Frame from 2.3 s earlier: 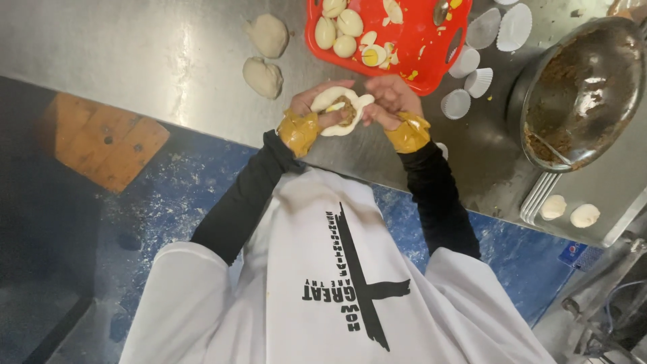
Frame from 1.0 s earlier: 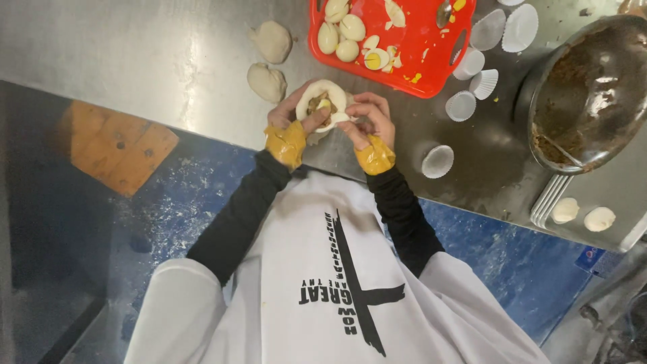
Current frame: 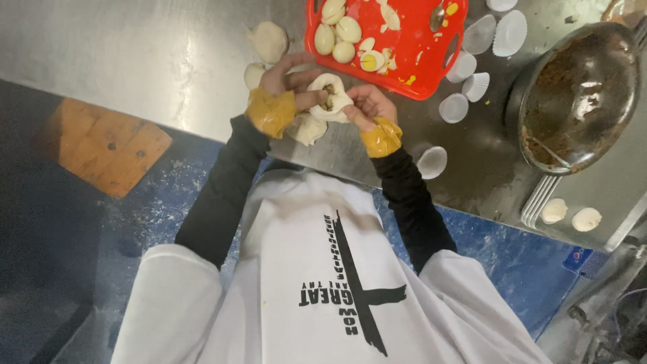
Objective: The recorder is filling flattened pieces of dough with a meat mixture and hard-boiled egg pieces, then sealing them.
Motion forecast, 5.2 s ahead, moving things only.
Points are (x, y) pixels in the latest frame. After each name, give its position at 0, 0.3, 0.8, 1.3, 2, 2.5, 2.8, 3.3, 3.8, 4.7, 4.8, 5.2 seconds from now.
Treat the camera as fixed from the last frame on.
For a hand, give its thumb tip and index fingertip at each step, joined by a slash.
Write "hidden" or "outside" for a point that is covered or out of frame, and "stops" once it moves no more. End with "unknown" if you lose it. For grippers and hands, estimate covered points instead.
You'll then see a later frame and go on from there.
filled dough bun: (330, 98) (320, 101) (328, 97) (337, 124) (397, 168) (458, 180) (455, 193) (441, 191) (424, 189) (421, 178) (425, 184) (462, 207)
left hand: (320, 95)/(312, 59) (318, 96)/(318, 78) (292, 84)/(312, 72) (307, 100)/(341, 105) (400, 131)/(410, 158) (468, 152)/(470, 162) (451, 165)/(464, 176) (449, 158)/(456, 167) (424, 152)/(435, 160) (425, 154)/(436, 164) (427, 163)/(438, 169) (433, 181)/(422, 162)
right hand: (344, 108)/(348, 95) (333, 112)/(344, 102) (344, 105)/(350, 96) (345, 134)/(356, 120) (411, 182)/(416, 180) (476, 195)/(484, 191) (480, 205)/(488, 198) (463, 206)/(470, 197) (441, 195)/(445, 187) (483, 196)/(504, 181) (466, 207)/(491, 186) (464, 211)/(477, 200)

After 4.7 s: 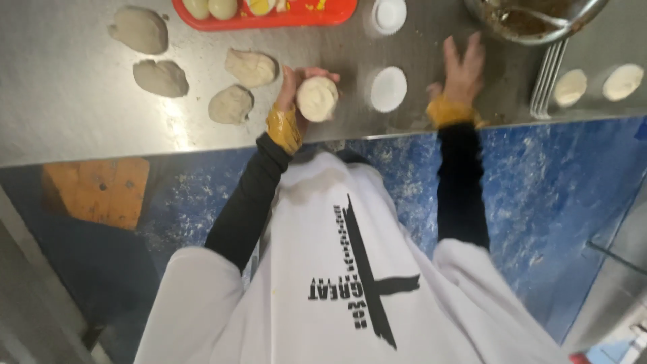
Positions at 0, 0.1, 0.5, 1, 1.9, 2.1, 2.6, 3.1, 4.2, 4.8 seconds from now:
filled dough bun: (317, 98) (330, 103) (403, 111) (392, 93) (457, 127) (576, 131) (529, 119) (540, 116) (561, 101) (561, 101)
filled dough bun: (623, 82) (623, 82) (623, 82) (623, 82) (623, 82) (623, 82) (572, 112) (603, 102) stops
white paper liner: (388, 89) (388, 89) (388, 89) (391, 87) (458, 129) (481, 126) (528, 121) (538, 118) (561, 103) (561, 103)
piece of raw dough: (251, 67) (251, 67) (251, 67) (251, 67) (251, 67) (251, 67) (251, 67) (251, 67) (251, 67) (166, 59)
left hand: (283, 68)/(320, 74) (295, 77)/(332, 78) (306, 96)/(312, 78) (307, 91)/(317, 82) (359, 111)/(359, 91) (367, 107)/(361, 93) (414, 98)/(401, 86) (418, 98)/(399, 85) (242, 118)/(233, 107) (170, 134)/(168, 127)
right hand: (429, 85)/(441, 52) (390, 111)/(410, 68) (400, 116)/(414, 94) (394, 105)/(409, 82) (486, 139)/(469, 128) (571, 131)/(599, 134) (552, 124)/(572, 99) (521, 136)/(552, 102) (381, 122)/(381, 104) (194, 72)/(174, 55)

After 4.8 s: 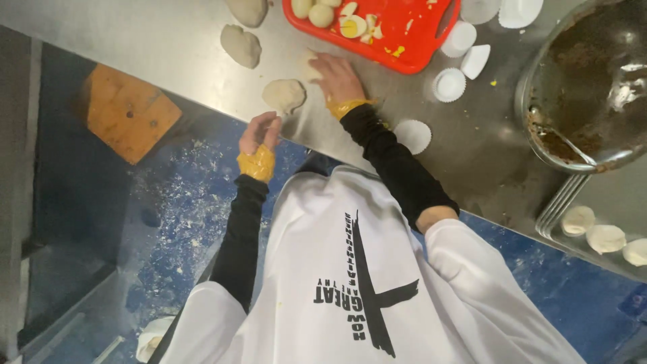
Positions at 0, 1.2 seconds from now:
piece of raw dough: (315, 67) (408, 134)
left hand: (278, 123)/(275, 116) (371, 119)/(403, 113)
right hand: (316, 82)/(311, 62) (365, 171)/(391, 121)

